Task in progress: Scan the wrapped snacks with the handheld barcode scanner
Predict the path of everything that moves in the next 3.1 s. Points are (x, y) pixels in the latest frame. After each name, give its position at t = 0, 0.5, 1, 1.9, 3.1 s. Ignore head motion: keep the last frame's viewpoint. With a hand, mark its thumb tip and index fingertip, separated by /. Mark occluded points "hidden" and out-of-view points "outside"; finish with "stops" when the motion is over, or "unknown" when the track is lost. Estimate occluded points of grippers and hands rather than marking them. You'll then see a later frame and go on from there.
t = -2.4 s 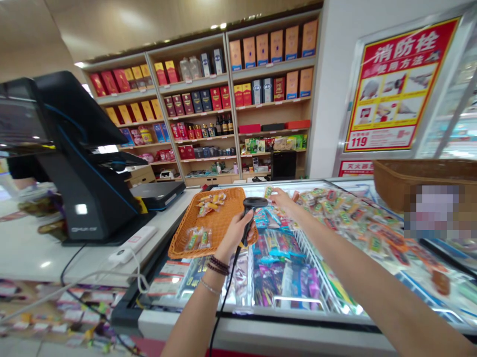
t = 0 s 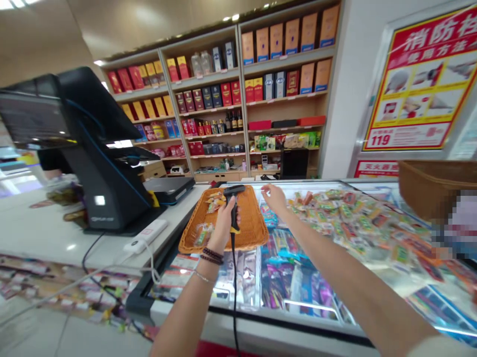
black handheld barcode scanner: (233, 196) (225, 203) (217, 209) (263, 215) (295, 198)
green-label wrapped snack: (213, 230) (212, 227) (241, 211) (281, 200) (339, 185)
right hand: (263, 192)/(260, 191) (213, 232)/(219, 229) (236, 201)/(240, 198) (274, 191)/(279, 190) (334, 182)/(336, 180)

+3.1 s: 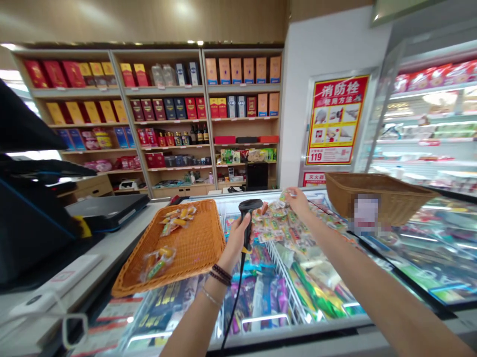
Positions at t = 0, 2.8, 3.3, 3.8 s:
black handheld barcode scanner: (248, 211) (212, 221) (225, 220) (233, 216)
green-label wrapped snack: (158, 265) (231, 218) (245, 214) (256, 211)
left hand: (253, 212)/(251, 223) (217, 222)/(216, 232) (231, 220)/(230, 230) (239, 217)/(237, 226)
right hand: (283, 193)/(285, 191) (228, 208)/(234, 213) unknown

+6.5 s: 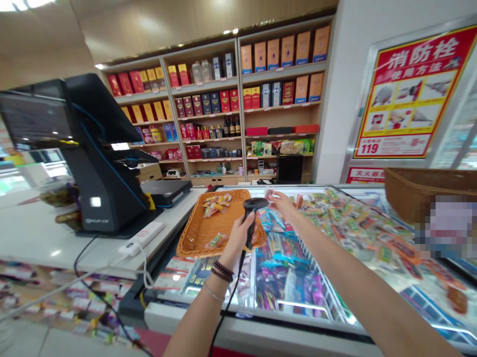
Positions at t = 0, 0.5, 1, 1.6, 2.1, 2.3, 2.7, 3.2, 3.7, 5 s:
black handheld barcode scanner: (253, 209) (254, 211) (255, 212) (257, 214) (255, 216) (255, 216) (253, 217) (258, 217) (260, 216) (266, 214)
reddish snack in clear wrapper: (271, 196) (273, 197) (277, 199) (279, 199) (278, 200) (278, 199) (279, 199) (280, 200) (282, 201) (286, 199)
left hand: (259, 211)/(253, 223) (259, 214)/(255, 224) (261, 217)/(256, 224) (261, 219)/(254, 230) (258, 222)/(251, 233) (258, 223)/(251, 233) (256, 224)/(252, 232) (260, 224)/(254, 234) (263, 222)/(257, 234) (271, 219)/(263, 233)

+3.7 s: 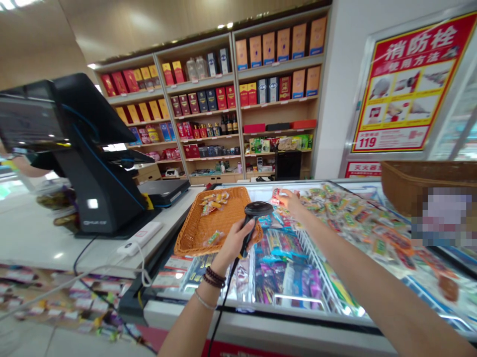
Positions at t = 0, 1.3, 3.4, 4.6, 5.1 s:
black handheld barcode scanner: (255, 213) (261, 211) (209, 209) (266, 208) (268, 209)
green and orange wrapped snack: (215, 238) (215, 238) (237, 210) (289, 197) (290, 198)
left hand: (258, 219)/(253, 231) (265, 215)/(259, 230) (214, 205)/(213, 217) (271, 212)/(267, 221) (272, 214)/(265, 224)
right hand: (272, 191)/(276, 188) (274, 195)/(280, 193) (233, 206)/(238, 204) (278, 192)/(285, 190) (280, 193)/(287, 191)

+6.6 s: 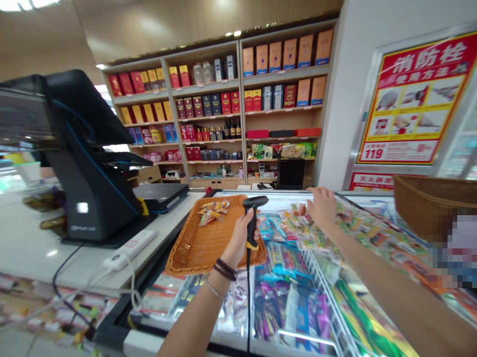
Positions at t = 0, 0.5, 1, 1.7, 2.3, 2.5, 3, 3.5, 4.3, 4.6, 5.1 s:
black handheld barcode scanner: (253, 208) hidden hidden (260, 222) (260, 221) (261, 222) (263, 222) (292, 209) (197, 213) (198, 213) (213, 212)
yellow-green wrapped snack: hidden (217, 207) (223, 210) (251, 213) (281, 217) (281, 217) (283, 216) (335, 202) hidden hidden hidden
yellowish snack in clear wrapper: hidden hidden hidden (222, 206) (222, 206) (222, 206) (222, 206) (222, 206) (222, 206) (222, 205) (241, 213)
right hand: (307, 200)/(305, 190) (215, 219)/(212, 212) (217, 223)/(221, 223) unknown

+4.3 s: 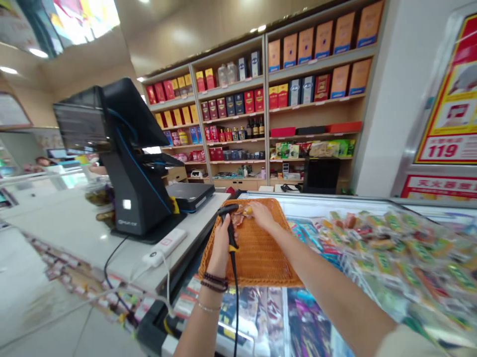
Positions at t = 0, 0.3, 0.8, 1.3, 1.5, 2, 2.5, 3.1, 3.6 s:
black handheld barcode scanner: (229, 216) (230, 217) (247, 217) (312, 237) (319, 241) (332, 234) (364, 229) (237, 210) (233, 220)
yellowish snack in clear wrapper: (249, 210) (251, 207) (278, 220) (328, 232) (335, 233) (350, 226) hidden hidden hidden
left hand: (232, 208)/(233, 223) (234, 213)/(237, 228) (256, 216)/(252, 226) (329, 243)/(315, 252) (337, 249)/(321, 256) (353, 240)/(333, 247) (384, 223)/(364, 239) (247, 206)/(242, 220) (240, 214)/(237, 228)
right hand: (256, 212)/(245, 206) (250, 218)/(245, 216) (270, 219)/(274, 215) (314, 230)/(313, 220) (317, 231)/(316, 222) (331, 222)/(335, 216) (415, 216)/(419, 210) (279, 198)/(272, 192) (250, 219)/(247, 211)

